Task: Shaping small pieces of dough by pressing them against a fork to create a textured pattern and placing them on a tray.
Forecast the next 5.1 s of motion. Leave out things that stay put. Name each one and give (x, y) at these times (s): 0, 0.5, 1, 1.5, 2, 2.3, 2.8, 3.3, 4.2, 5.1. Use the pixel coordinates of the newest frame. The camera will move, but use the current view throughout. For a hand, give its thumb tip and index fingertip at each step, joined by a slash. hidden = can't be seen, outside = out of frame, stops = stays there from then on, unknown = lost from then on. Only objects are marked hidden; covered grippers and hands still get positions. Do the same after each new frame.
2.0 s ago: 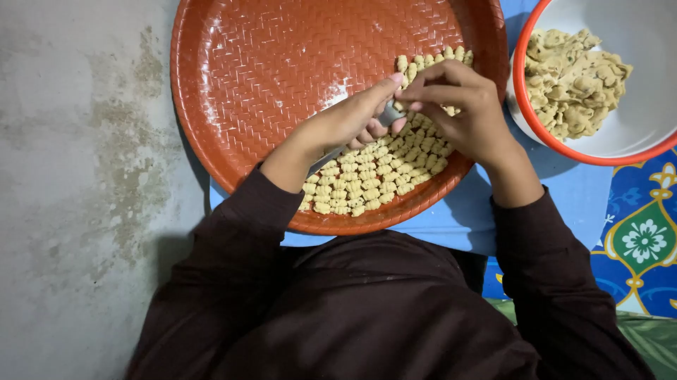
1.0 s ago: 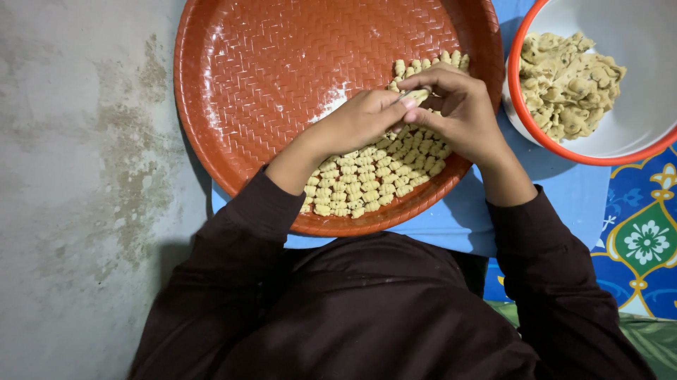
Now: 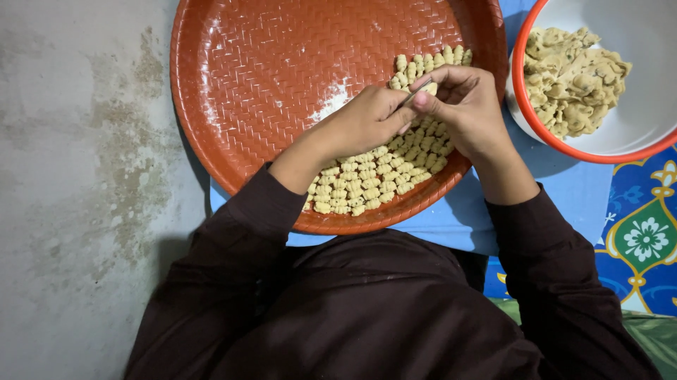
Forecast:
small dough piece: (426, 91) (422, 97) (420, 103) (427, 109) (425, 109) (424, 104) (422, 97) (420, 97) (419, 101) (417, 104)
left hand: (412, 115)/(399, 132) (422, 114)/(411, 136) (424, 120)/(405, 140) (422, 128)/(396, 147) (416, 121)/(393, 141) (413, 109)/(383, 136) (415, 99)/(390, 136) (416, 103)/(393, 139) (415, 108)/(398, 139) (413, 110)/(395, 140)
right hand: (414, 102)/(413, 87) (420, 88)/(417, 89) (433, 81)/(427, 88) (436, 85)/(428, 95) (443, 65)/(446, 61) (576, 47)/(615, 21) (434, 102)/(434, 81) (427, 95)/(437, 84) (412, 113)/(418, 86) (418, 94)/(418, 92)

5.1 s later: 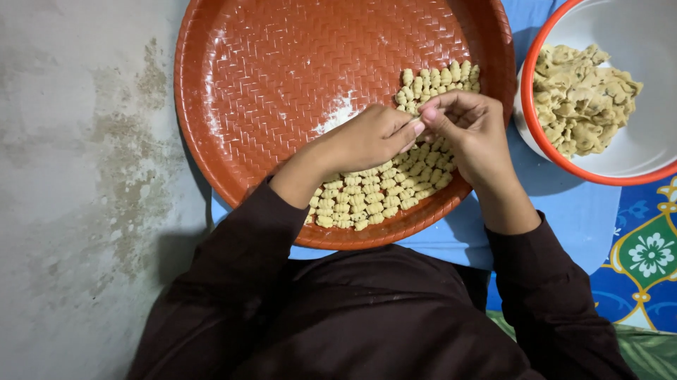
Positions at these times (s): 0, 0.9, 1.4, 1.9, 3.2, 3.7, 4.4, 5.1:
metal fork: (415, 119) (409, 115) hidden hidden (404, 119) (403, 122) (401, 120) (403, 115)
right hand: (423, 108)/(423, 105) (414, 111)/(411, 104) (416, 113)/(411, 108) (414, 114)/(409, 111) (422, 108)/(419, 103) (422, 113)/(419, 105) (416, 110)/(412, 104) (418, 107)/(425, 106)

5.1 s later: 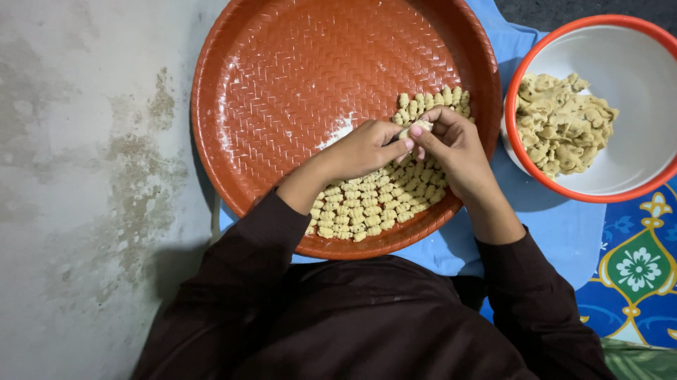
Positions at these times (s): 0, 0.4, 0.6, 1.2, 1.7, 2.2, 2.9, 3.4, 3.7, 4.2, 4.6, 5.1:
metal fork: (398, 136) (397, 139) (394, 140) (396, 136) (401, 138) (408, 132) (405, 131) (407, 123) (405, 123) (398, 127) (400, 139) (401, 133)
left hand: (413, 141)/(400, 163) (409, 144)/(396, 166) (408, 146)/(396, 166) (407, 147)/(395, 166) (415, 147)/(404, 168) (417, 136)/(414, 161) (410, 133)/(405, 156) (420, 128)/(410, 151) (414, 128)/(406, 151) (412, 131)/(416, 139) (409, 137)/(411, 160) (404, 135)/(403, 161)
right hand: (412, 128)/(418, 127) (411, 132)/(418, 133) (408, 132)/(416, 134) (412, 129)/(414, 133) (418, 128)/(419, 134) (421, 127)/(428, 112) (439, 117)/(443, 101) (593, 193)/(598, 204) (602, 203)/(592, 211) (670, 200)/(659, 176) (429, 112)/(421, 108) (423, 119)/(426, 116)

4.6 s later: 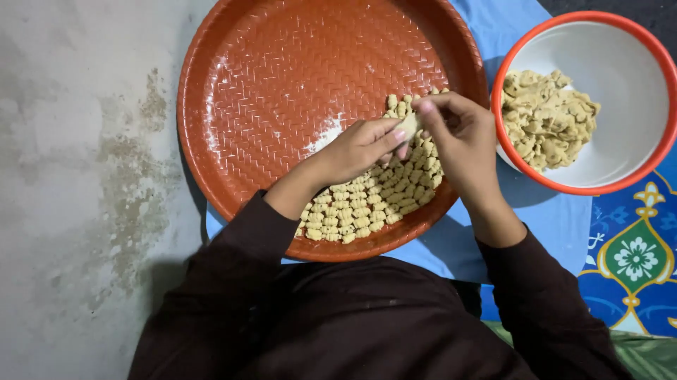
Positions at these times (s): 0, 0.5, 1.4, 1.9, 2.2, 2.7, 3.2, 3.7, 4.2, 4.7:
metal fork: (396, 131) (397, 125) (396, 142) (396, 151) (387, 152) (381, 139) (378, 144) (383, 140) stops
small dough piece: (408, 126) (406, 119) (408, 125) (402, 140) (401, 136) (398, 117) (399, 120) (401, 120) (399, 121) (406, 118)
left hand: (404, 128)/(407, 153) (399, 127)/(398, 154) (397, 138)/(397, 159) (397, 136)/(395, 163) (394, 133)/(402, 151) (382, 105)/(386, 157) (385, 103)/(385, 156) (383, 103)/(387, 159) (381, 106)/(383, 160) (386, 108)/(382, 163)
right hand: (424, 103)/(416, 99) (419, 110)/(421, 107) (397, 124)/(405, 120) (402, 117)/(406, 126) (412, 107)/(404, 121) (398, 123)/(401, 122) (397, 128)/(392, 131) (403, 117)/(399, 117) (402, 119)/(400, 115) (405, 112)/(400, 109)

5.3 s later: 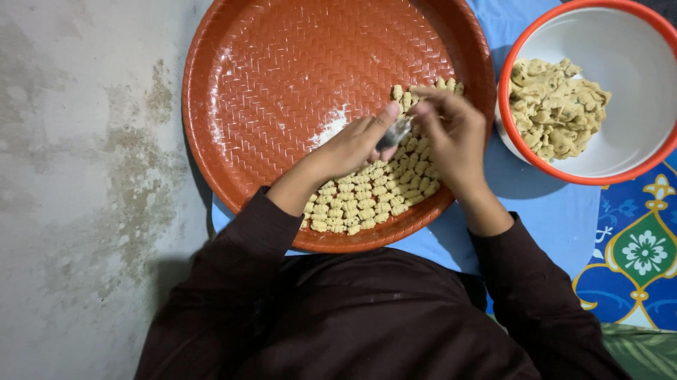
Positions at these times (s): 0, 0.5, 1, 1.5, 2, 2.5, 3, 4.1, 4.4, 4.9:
metal fork: (387, 138) (329, 114) (329, 114) (348, 133) (369, 135) (377, 133) (379, 140) (395, 121) (393, 119) (392, 134)
small dough piece: (415, 110) (378, 113) (363, 133) hidden hidden hidden hidden hidden hidden hidden
small dough piece: hidden hidden hidden hidden (504, 82) (392, 119) hidden (394, 130) (394, 128) (400, 139)
left hand: (390, 102)/(389, 153) (334, 58)/(350, 91) (336, 60)/(351, 93) (380, 98)/(378, 120) (378, 99)/(394, 139) (382, 105)/(391, 142) (390, 118)/(398, 148) (393, 131)/(389, 157) (392, 129)/(390, 152) (396, 142)/(389, 162)
right hand: (419, 102)/(415, 90) (386, 114)/(376, 103) (381, 140)/(365, 134) (545, 109)/(520, 90) (506, 86)/(512, 68) (399, 122)/(389, 117) (397, 125)/(394, 125) (402, 121)/(401, 120) (406, 121)/(403, 113) (401, 122)/(400, 119)

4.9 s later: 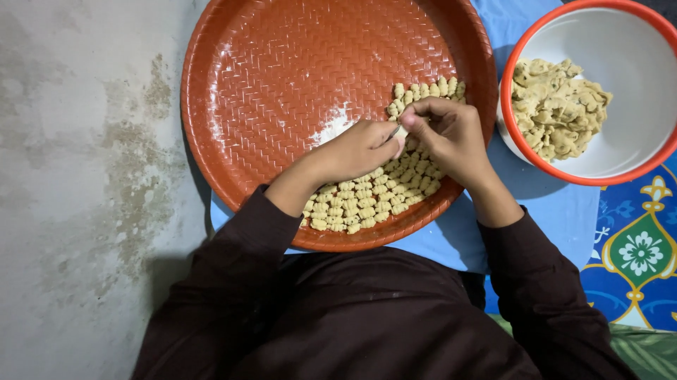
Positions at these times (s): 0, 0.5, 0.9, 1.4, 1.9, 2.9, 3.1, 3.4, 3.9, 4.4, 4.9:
metal fork: (392, 132) (396, 124) (385, 131) (384, 131) (398, 125) (389, 117) (391, 117) (381, 129) (385, 131) (388, 125) (379, 128)
small dough piece: (401, 137) (410, 121) (404, 120) (399, 125) (409, 125) (400, 114) (398, 115) (402, 122) (406, 127) (410, 120) (402, 122)
left hand: (397, 140)/(390, 160) (396, 129)/(392, 158) (401, 134)/(383, 156) (404, 133)/(380, 159) (405, 131)/(385, 162) (395, 124)/(382, 149) (392, 125)/(388, 150) (402, 125)/(379, 158) (404, 132)/(371, 160) (403, 129)/(376, 158) (410, 126)/(380, 154)
right hand: (402, 120)/(401, 117) (404, 120)/(404, 113) (411, 109)/(404, 105) (411, 113)/(411, 105) (415, 108)/(414, 107) (429, 101)/(433, 90) (409, 114)/(415, 103) (405, 120)/(410, 103) (415, 119)/(419, 109) (421, 113)/(416, 101) (415, 121)/(415, 105)

